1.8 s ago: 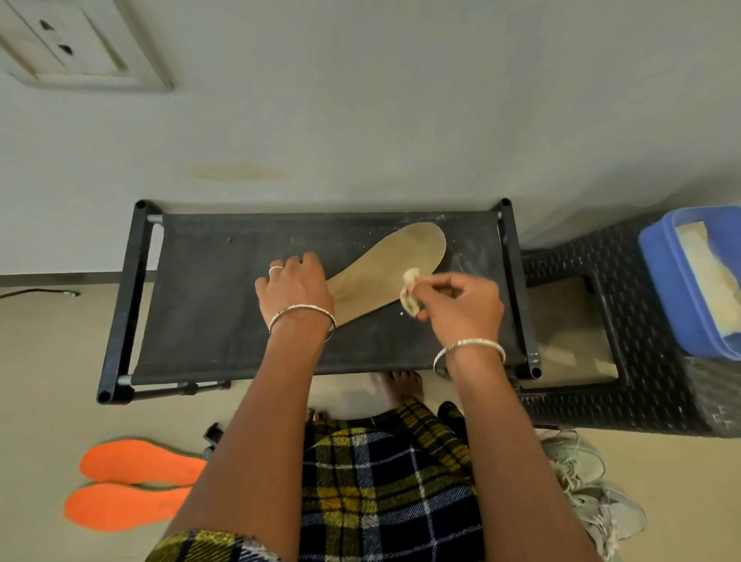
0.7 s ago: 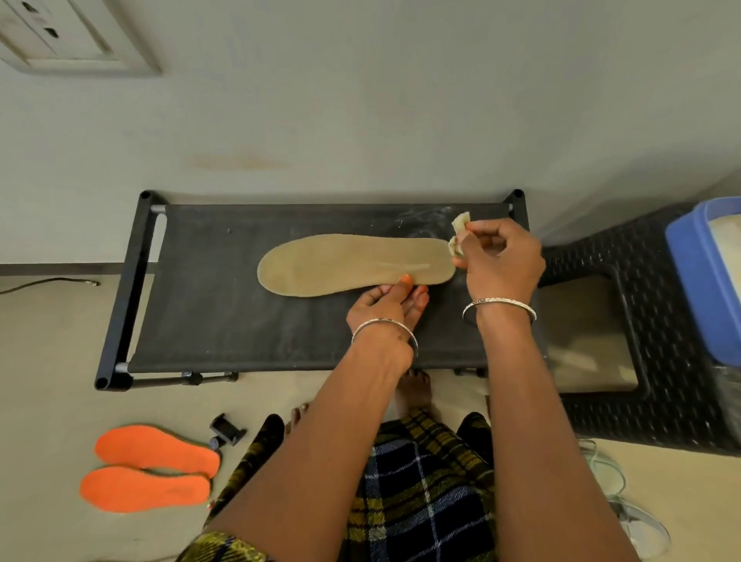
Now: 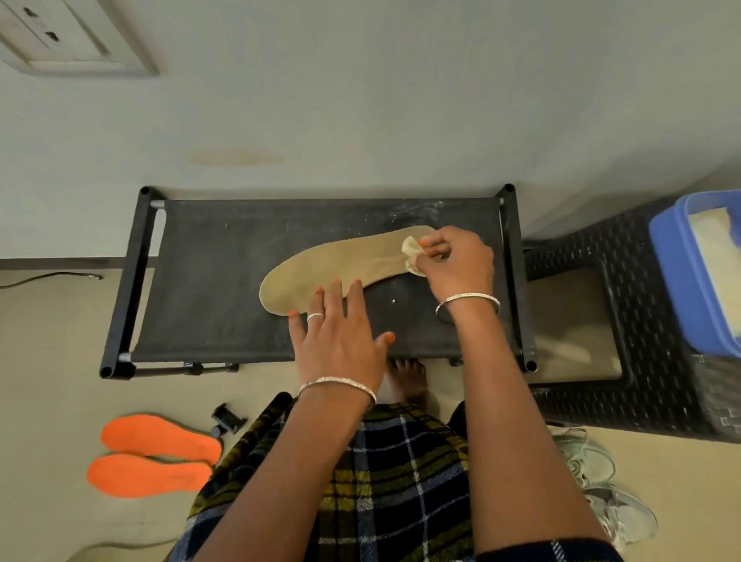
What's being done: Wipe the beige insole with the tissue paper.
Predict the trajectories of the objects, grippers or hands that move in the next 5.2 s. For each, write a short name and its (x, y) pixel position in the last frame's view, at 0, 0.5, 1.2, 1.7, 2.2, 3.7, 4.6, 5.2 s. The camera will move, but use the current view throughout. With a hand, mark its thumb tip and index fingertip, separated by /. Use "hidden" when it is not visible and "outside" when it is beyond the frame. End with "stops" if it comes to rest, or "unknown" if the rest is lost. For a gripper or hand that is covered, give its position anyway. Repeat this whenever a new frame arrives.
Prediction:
crumpled tissue paper: (412, 254) (369, 270) (403, 263) (411, 256) (388, 255) (373, 256) (424, 249) (412, 246)
left hand: (392, 323)/(354, 273) (393, 344)/(359, 279) (383, 346)/(356, 280) (382, 346)/(358, 280) (383, 345)/(352, 278) (383, 338)/(351, 274) (378, 333)/(351, 270) (379, 330)/(365, 271)
right hand: (413, 258)/(420, 243) (367, 278)/(367, 267) (405, 264)/(405, 257) (406, 253)/(411, 252) (388, 257)/(391, 251) (377, 252)/(378, 255) (430, 249)/(431, 247) (416, 247)/(415, 241)

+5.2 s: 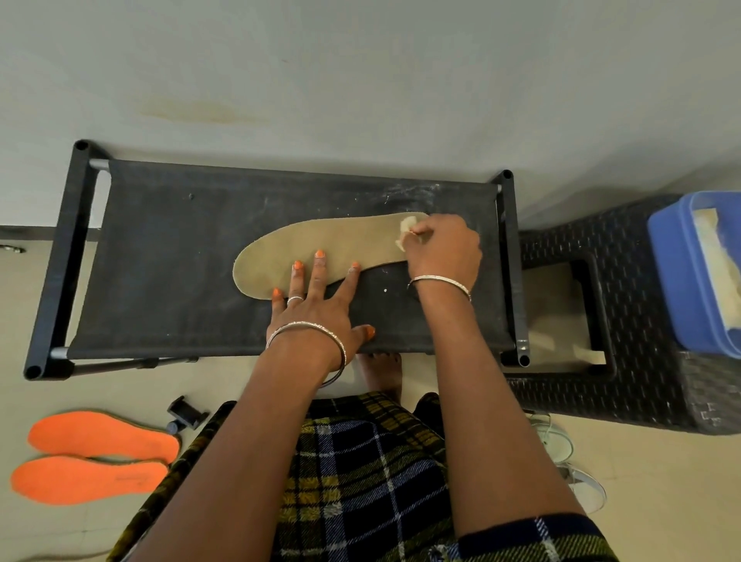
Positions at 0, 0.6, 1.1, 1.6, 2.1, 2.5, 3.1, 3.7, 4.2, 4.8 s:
crumpled tissue paper: (406, 232) (361, 232) (350, 229) (349, 233) (369, 229) (413, 220) (396, 223) (415, 232) (428, 233) (403, 254)
right hand: (410, 233)/(410, 226) (369, 235)/(364, 227) (360, 232)/(353, 233) (358, 231)/(349, 223) (376, 232)/(373, 232) (417, 222)/(416, 217) (404, 224)/(398, 214) (421, 227)/(422, 223) (430, 231)/(434, 228) (408, 257)/(410, 251)

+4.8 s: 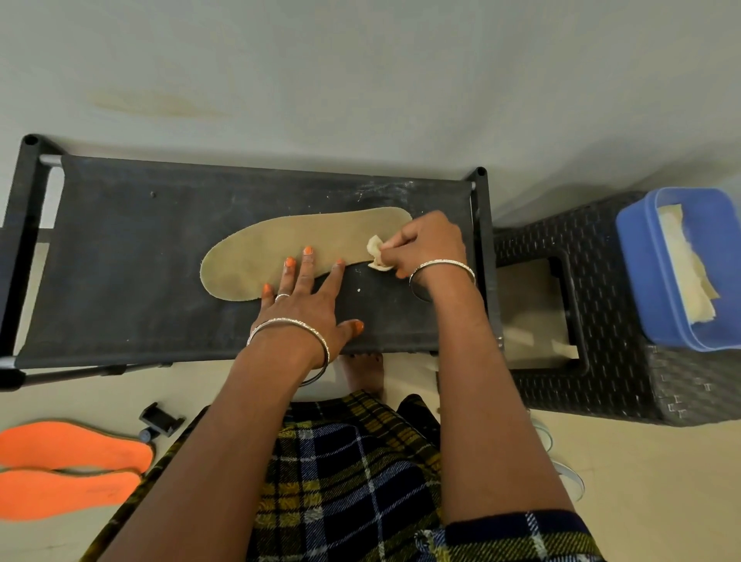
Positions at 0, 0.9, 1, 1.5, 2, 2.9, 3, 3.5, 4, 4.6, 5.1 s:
crumpled tissue paper: (377, 253) (386, 222) (398, 217) (394, 217) (407, 217) (380, 220) (363, 222) (399, 224) (405, 228) (373, 216) (388, 213)
right hand: (383, 255)/(384, 250) (393, 218)/(392, 209) (410, 215)/(408, 205) (406, 214)/(406, 209) (415, 218)/(413, 223) (388, 220)/(381, 208) (374, 222)/(365, 213) (402, 223)/(405, 223) (404, 228)/(410, 229) (386, 215)/(381, 202) (398, 209)/(396, 198)

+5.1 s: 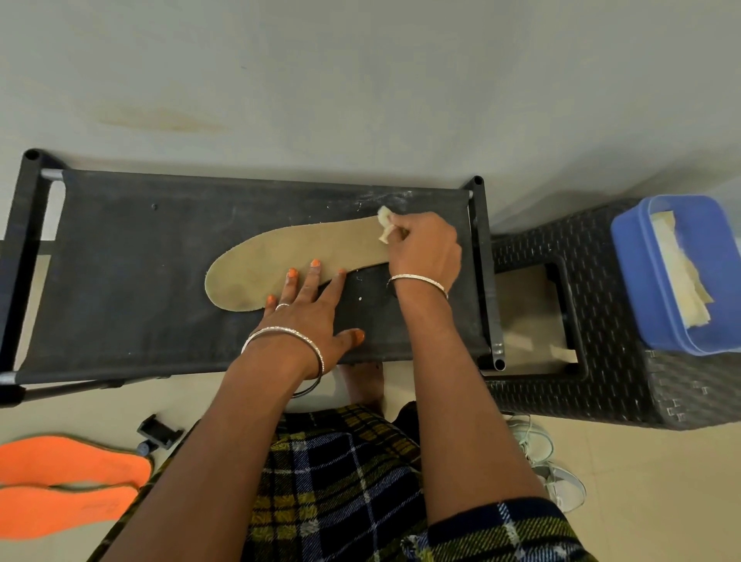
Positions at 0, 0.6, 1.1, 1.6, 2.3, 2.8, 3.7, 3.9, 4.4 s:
crumpled tissue paper: (386, 222) (400, 229) (404, 230) (397, 229) (367, 228) (373, 228) (354, 229) (331, 237) (338, 240)
left hand: (357, 328)/(339, 263) (350, 331)/(334, 267) (344, 337)/(328, 275) (339, 343)/(325, 279) (334, 344)/(320, 281) (330, 342)/(317, 280) stops
right hand: (396, 218)/(393, 207) (408, 231)/(406, 229) (406, 232)/(408, 231) (408, 226)/(405, 227) (375, 233)/(372, 224) (382, 232)/(376, 223) (363, 228)/(356, 223) (342, 239)/(333, 230) (342, 248)/(340, 237)

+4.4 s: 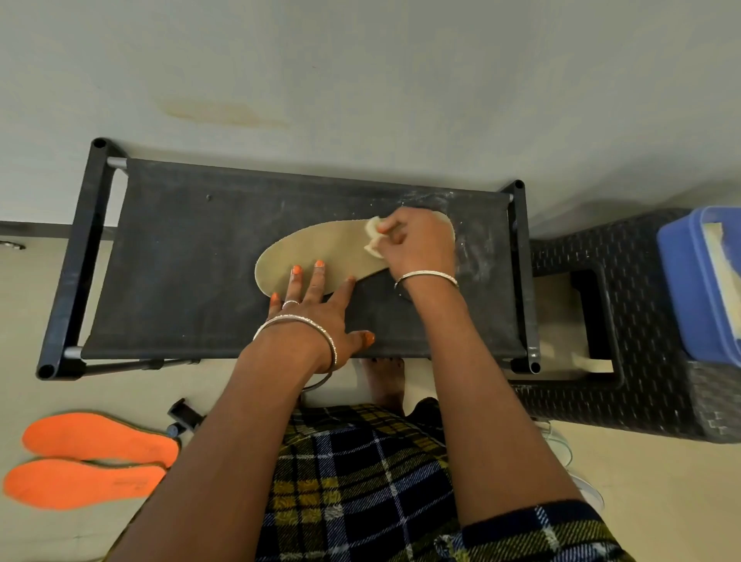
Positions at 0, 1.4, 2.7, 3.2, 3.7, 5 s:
crumpled tissue paper: (374, 235) (439, 216) (433, 224) (429, 224) (413, 228) (387, 258)
right hand: (377, 243)/(376, 233) (445, 223)/(446, 212) (448, 227)/(439, 219) (444, 226)/(434, 219) (425, 230)/(415, 222) (387, 253)/(387, 252)

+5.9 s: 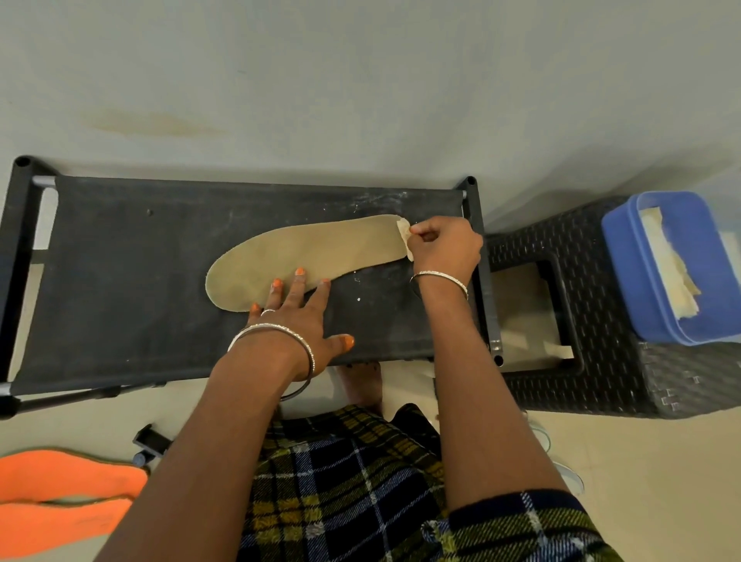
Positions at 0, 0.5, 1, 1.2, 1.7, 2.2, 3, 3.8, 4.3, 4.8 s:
crumpled tissue paper: (405, 235) (410, 225) (405, 205) (371, 209) (392, 212) (391, 212) (407, 202) (399, 206) (401, 217) (383, 214)
right hand: (412, 234)/(409, 230) (421, 226)/(417, 223) (425, 211)/(416, 203) (389, 213)/(381, 206) (408, 214)/(408, 207) (411, 219)/(402, 208) (423, 211)/(420, 197) (418, 215)/(413, 198) (415, 223)/(411, 216) (395, 217)/(391, 207)

